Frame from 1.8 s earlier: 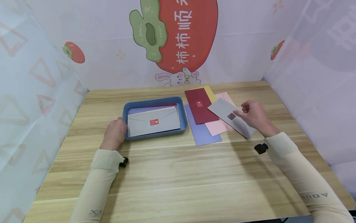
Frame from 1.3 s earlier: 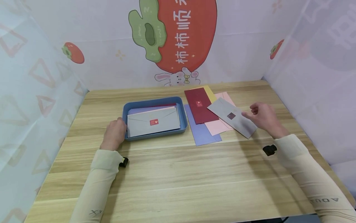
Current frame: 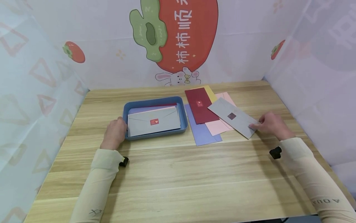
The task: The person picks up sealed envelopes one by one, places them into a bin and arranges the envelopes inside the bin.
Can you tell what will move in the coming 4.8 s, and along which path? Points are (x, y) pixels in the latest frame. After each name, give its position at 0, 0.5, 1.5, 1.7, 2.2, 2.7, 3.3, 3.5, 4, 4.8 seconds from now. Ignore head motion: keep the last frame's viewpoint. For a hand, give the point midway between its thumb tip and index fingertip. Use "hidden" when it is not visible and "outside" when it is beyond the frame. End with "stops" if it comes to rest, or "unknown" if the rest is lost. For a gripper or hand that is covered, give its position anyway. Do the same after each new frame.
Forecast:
gray envelope with dark seal: (233, 116) (233, 116) (232, 113) (232, 111) (233, 105) (232, 102) (229, 100) (227, 99) (223, 99) (215, 99)
right hand: (254, 127) (254, 127) (254, 119) (255, 113) (257, 103) (258, 97) (255, 94) (253, 93) (249, 91) (240, 92)

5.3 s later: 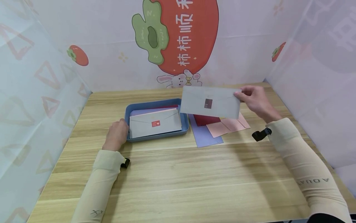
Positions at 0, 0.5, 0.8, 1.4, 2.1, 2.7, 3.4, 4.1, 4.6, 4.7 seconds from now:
gray envelope with dark seal: (209, 102) (201, 105) (197, 105) (187, 107) (177, 109) (167, 112) (159, 117) (156, 125) stops
right hand: (233, 93) (223, 95) (219, 96) (207, 97) (196, 98) (185, 99) (174, 104) (171, 106) (179, 105) (181, 104)

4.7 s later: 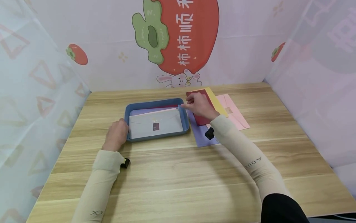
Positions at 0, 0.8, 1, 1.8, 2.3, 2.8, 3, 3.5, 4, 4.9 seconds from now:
dark red envelope: (201, 117) (201, 117) (201, 117) (201, 117) (204, 107) (204, 107) (205, 111) (205, 116) (205, 115) (206, 120)
right hand: (181, 104) (199, 105) (203, 104) (213, 115) (212, 114) (212, 114) (212, 120) (210, 106) (208, 102) (213, 109)

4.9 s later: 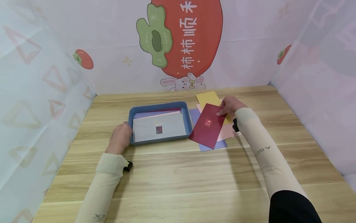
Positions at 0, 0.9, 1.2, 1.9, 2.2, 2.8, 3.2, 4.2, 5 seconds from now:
dark red envelope: (208, 125) (216, 127) (217, 125) (222, 121) (223, 117) (220, 105) (213, 105) (197, 107) (178, 112)
right hand: (217, 112) (230, 113) (232, 111) (240, 108) (243, 107) (242, 101) (235, 103) (219, 108) (198, 110)

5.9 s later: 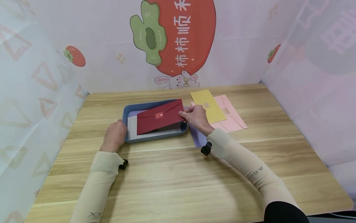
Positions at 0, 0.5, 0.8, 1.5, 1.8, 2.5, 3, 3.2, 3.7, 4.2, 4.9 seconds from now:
dark red envelope: (160, 116) (154, 122) stops
right hand: (177, 115) (173, 121) (175, 119) (185, 111) (191, 109) (206, 102) (213, 105) (215, 107) (217, 109) (213, 110) (214, 111)

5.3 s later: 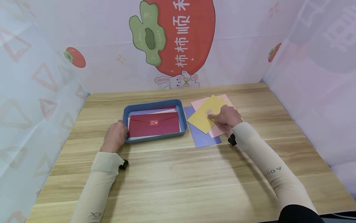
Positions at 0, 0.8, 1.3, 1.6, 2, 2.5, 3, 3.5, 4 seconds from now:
yellow envelope: (207, 113) (209, 113) (209, 112) (209, 112) (209, 112) (213, 109) (215, 105) (213, 102) (207, 102)
right hand: (214, 118) (222, 106) (221, 108) (222, 110) (229, 108) (233, 106) (236, 100) (234, 99) (230, 98)

